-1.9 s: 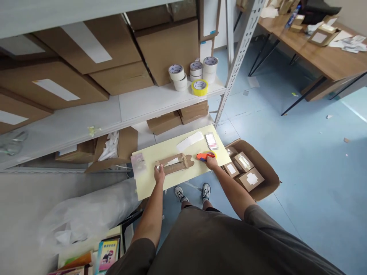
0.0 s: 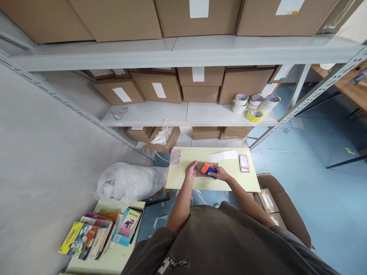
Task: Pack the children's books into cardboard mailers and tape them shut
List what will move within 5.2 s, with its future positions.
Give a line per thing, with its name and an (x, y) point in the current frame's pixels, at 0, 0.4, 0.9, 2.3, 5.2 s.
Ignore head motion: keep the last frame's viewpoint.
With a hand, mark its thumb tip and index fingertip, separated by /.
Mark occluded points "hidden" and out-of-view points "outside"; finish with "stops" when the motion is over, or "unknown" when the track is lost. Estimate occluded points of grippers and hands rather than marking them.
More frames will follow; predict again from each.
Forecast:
orange and blue tape dispenser: (209, 170) (210, 169) (218, 169) (223, 169) (237, 179)
left hand: (197, 161)/(197, 161) (195, 161)/(194, 162) (186, 163)/(185, 164) unknown
right hand: (208, 174)/(210, 170) (209, 171)/(212, 169) (216, 173)/(223, 172) (221, 172)/(226, 172) (208, 171)/(211, 168)

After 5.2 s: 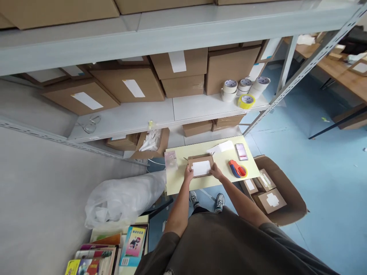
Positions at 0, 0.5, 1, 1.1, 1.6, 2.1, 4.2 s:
small cardboard mailer box: (201, 167) (202, 159) (203, 161) (202, 160) (205, 162) stops
right hand: (209, 169)/(210, 164) (214, 166)/(213, 158) (217, 167)/(216, 158) (218, 162)/(215, 157) (212, 163)/(208, 152) (211, 163)/(206, 151) (171, 163)/(175, 156)

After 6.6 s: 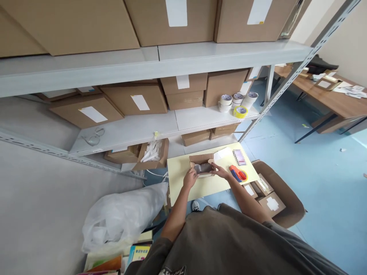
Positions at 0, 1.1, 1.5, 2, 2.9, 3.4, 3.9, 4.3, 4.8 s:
small cardboard mailer box: (202, 166) (200, 167) (200, 172) (199, 174) (204, 171) (205, 171) (205, 172) (208, 174) (210, 173)
orange and blue tape dispenser: (238, 174) (238, 174) (238, 174) (238, 174) (240, 171) (239, 171) (221, 169) (216, 171) (217, 171)
left hand: (198, 176)/(198, 174) (192, 168)/(192, 154) (189, 171)/(190, 165) (193, 179)/(190, 173) (201, 173)/(194, 167) (209, 176)/(194, 168) (210, 175)/(198, 167) (204, 174)/(200, 169) (208, 166)/(208, 167)
right hand: (212, 170)/(212, 164) (208, 171)/(209, 165) (211, 173)/(214, 163) (210, 173)/(210, 167) (241, 173)/(240, 172) (236, 176)/(235, 173) (223, 172)/(224, 169) (217, 172)/(217, 170) (218, 172)/(218, 170)

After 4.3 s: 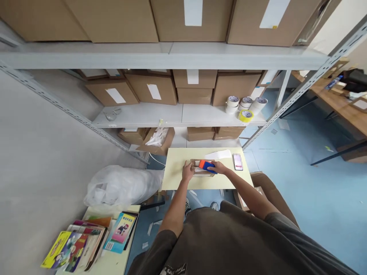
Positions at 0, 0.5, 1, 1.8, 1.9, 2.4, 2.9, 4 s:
orange and blue tape dispenser: (208, 167) (208, 167) (208, 165) (214, 164) (214, 166) (213, 164) (213, 164) (234, 170)
left hand: (196, 167)/(194, 162) (201, 160)/(201, 161) (200, 159)/(200, 160) (181, 163)/(182, 164) (182, 163)/(183, 165) (191, 166)/(192, 168) (193, 162)/(193, 163) (198, 164)/(198, 165)
right hand: (208, 168)/(209, 166) (208, 168)/(210, 166) (207, 166)/(211, 166) (212, 166)/(218, 166) (212, 166)/(218, 166) (212, 166)/(218, 167) (211, 166)/(217, 167) (228, 170)/(234, 172)

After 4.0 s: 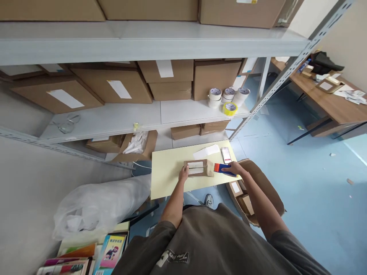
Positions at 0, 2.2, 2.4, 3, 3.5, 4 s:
small cardboard mailer box: (196, 168) (186, 171) (189, 172) (202, 171) (194, 170) (180, 173)
orange and blue tape dispenser: (224, 169) (192, 168) (194, 171) (223, 171) (220, 170) (186, 168)
left hand: (187, 166)/(187, 167) (177, 165)/(178, 167) (181, 167)/(180, 169) (193, 167)/(192, 168) (183, 167)/(183, 170) (175, 165)/(175, 166)
right hand: (218, 170)/(224, 170) (191, 170)/(197, 168) (193, 171)/(198, 169) (223, 171)/(228, 171) (219, 170)/(225, 170) (186, 169)/(191, 166)

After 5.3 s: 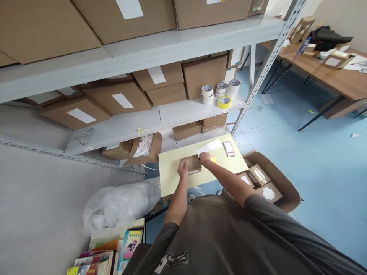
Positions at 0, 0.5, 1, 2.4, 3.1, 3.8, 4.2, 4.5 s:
orange and blue tape dispenser: (210, 160) (211, 160) (212, 160) hidden (222, 162) stops
left hand: (186, 161)/(186, 164) (186, 161)/(186, 164) (187, 161)/(186, 164) (185, 162)/(184, 165) (186, 161)/(185, 163) (187, 161)/(185, 163) (182, 162)/(178, 158) (183, 168)/(180, 166)

